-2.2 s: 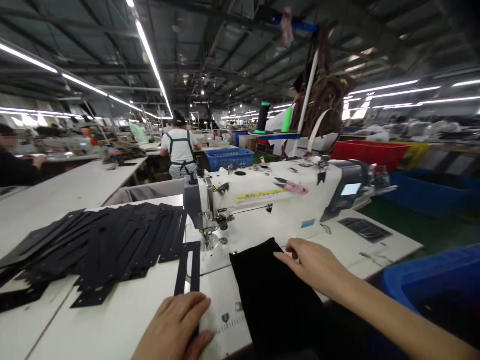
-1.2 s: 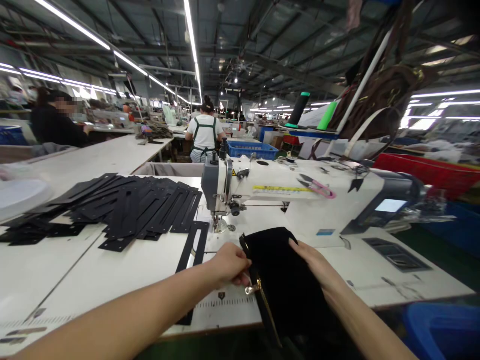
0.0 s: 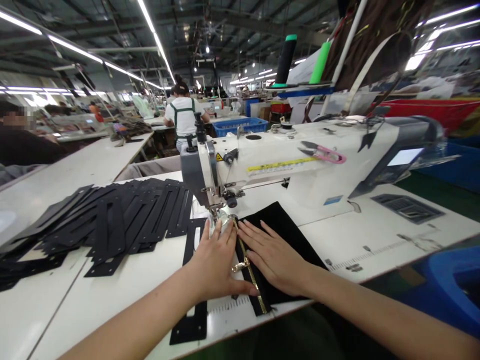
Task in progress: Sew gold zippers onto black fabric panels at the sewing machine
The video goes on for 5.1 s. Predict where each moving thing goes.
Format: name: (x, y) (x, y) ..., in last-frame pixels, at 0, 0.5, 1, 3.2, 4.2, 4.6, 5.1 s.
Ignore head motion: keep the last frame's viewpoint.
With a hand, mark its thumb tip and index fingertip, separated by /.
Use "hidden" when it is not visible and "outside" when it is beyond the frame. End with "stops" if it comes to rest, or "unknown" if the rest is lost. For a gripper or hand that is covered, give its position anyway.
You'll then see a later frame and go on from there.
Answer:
black fabric panel with gold zipper: (276, 255) (275, 255) (270, 257) (272, 245) (258, 229) (258, 227) (258, 225)
black slotted zipper facing strip: (191, 275) (194, 278) (198, 274) (226, 258) (227, 247) stops
left hand: (260, 295)/(240, 229) outside/(206, 285) (182, 292)/(197, 263) (218, 259)/(226, 245) (211, 234)/(220, 228) (209, 233)/(219, 225) (213, 236)/(222, 228)
right hand: (248, 256)/(236, 234) (250, 253)/(238, 236) (242, 267)/(233, 235) (237, 259)/(229, 235) (229, 247)/(215, 228) stops

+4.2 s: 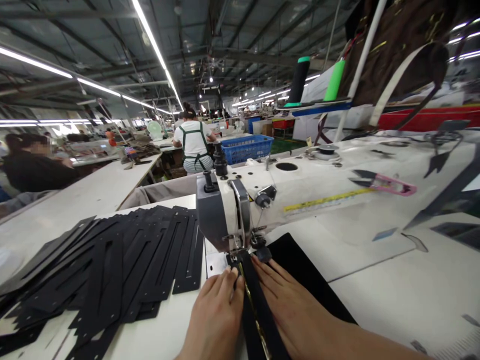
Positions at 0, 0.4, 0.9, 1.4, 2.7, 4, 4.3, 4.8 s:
black fabric panel with gold zipper: (300, 285) (299, 282) (297, 277) (303, 280) (298, 308) (286, 271) (284, 264) (280, 270)
black slotted zipper facing strip: (257, 310) (255, 306) (254, 305) (257, 311) (252, 325) (246, 281) (243, 269) (245, 284)
left hand: (235, 294)/(245, 279) (233, 293)/(243, 275) (237, 296)/(246, 278) (232, 293)/(246, 277) (227, 314)/(246, 304) (229, 276)/(240, 273) (224, 288)/(241, 275) (225, 302)/(244, 285)
right hand: (261, 313)/(238, 280) (262, 315)/(238, 280) (262, 311)/(238, 279) (264, 310)/(240, 277) outside (259, 318)/(250, 322) (258, 309)/(247, 308) (253, 262)/(248, 269)

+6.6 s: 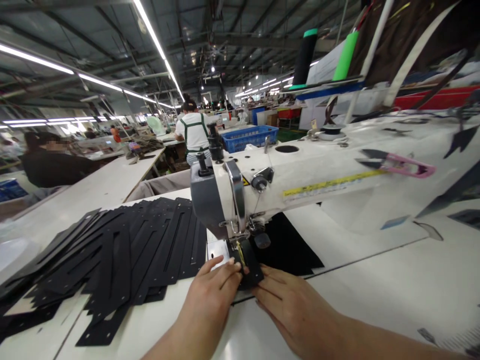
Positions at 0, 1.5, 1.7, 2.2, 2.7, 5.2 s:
black fabric panel with gold zipper: (283, 248) (281, 233) (281, 232) (278, 230) (278, 229) (303, 297)
black slotted zipper facing strip: (245, 258) (240, 250) (240, 250) (239, 250) (238, 249) (279, 247)
left hand: (236, 283)/(248, 280) (231, 263)/(238, 263) (231, 261)/(237, 260) (232, 261)/(237, 260) (230, 257)/(235, 260) (231, 269)/(238, 265)
right hand: (261, 300)/(242, 294) (255, 273)/(240, 265) (254, 272)/(242, 264) (253, 270)/(241, 265) (252, 271)/(237, 259) (304, 234)/(300, 239)

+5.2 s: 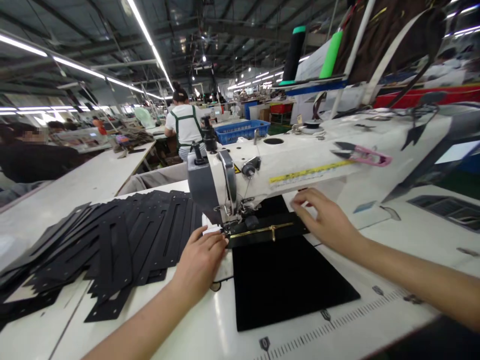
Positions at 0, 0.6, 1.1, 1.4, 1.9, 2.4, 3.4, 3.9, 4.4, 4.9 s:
black fabric panel with gold zipper: (285, 268) (274, 267) (275, 268) (275, 269) (277, 269) (275, 268) (278, 263) (274, 253) (262, 273) (261, 298)
black slotted zipper facing strip: (266, 229) (268, 225) (270, 227) (269, 229) (271, 224) (271, 222) (271, 217) (267, 217) (256, 243) (251, 275)
left hand: (225, 250)/(231, 247) (219, 239)/(226, 242) (219, 240)/(225, 242) (218, 240)/(225, 242) (225, 249)/(234, 247) (229, 249)/(235, 245) (226, 241)/(231, 243) (224, 239)/(229, 243) (206, 280)/(223, 271) (211, 297)/(225, 282)
right hand: (287, 217)/(285, 221) (236, 260)/(238, 247) (238, 265)/(238, 243) (230, 269)/(230, 244) (240, 251)/(238, 245) (236, 255)/(235, 233) (236, 247)/(230, 235) (236, 246)/(226, 235) (280, 267)/(267, 249) (291, 338)/(277, 313)

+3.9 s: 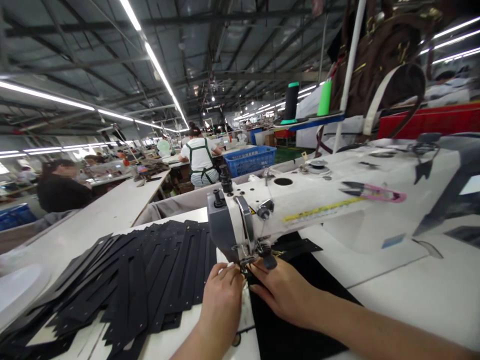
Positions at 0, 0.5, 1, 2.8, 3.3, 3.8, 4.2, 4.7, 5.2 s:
black fabric panel with gold zipper: (299, 295) (288, 321) (291, 354) hidden (316, 288) (320, 336) (318, 322) (319, 332) (310, 320)
black slotted zipper facing strip: (287, 251) (277, 281) (276, 322) hidden (267, 295) (271, 341) (269, 328) stops
left hand: (242, 275)/(248, 280) (227, 327)/(245, 315) (233, 348)/(247, 330) unknown
right hand: (255, 284)/(244, 270) (308, 314)/(290, 290) outside unknown

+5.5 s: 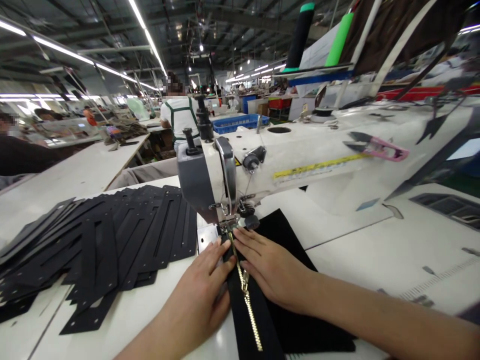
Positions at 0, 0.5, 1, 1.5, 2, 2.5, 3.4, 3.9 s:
black fabric panel with gold zipper: (289, 285) (283, 280) (284, 282) (278, 267) (277, 263) (278, 258) (268, 234) (267, 231)
black slotted zipper facing strip: (246, 295) (243, 288) (242, 294) (242, 287) (243, 287) (245, 281) (234, 249) (234, 251)
left hand: (218, 286)/(238, 261) (215, 288)/(238, 261) (215, 285)/(237, 264) (214, 278)/(234, 252) (217, 280)/(235, 265) (223, 277)/(236, 271) (218, 253)/(230, 247) (222, 264)/(233, 255)
right hand: (243, 261)/(231, 241) (241, 261)/(229, 241) (237, 262)/(228, 240) (238, 249)/(226, 237) (247, 275)/(239, 269) (250, 270)/(231, 254) (235, 232)/(233, 237) (234, 236)/(236, 235)

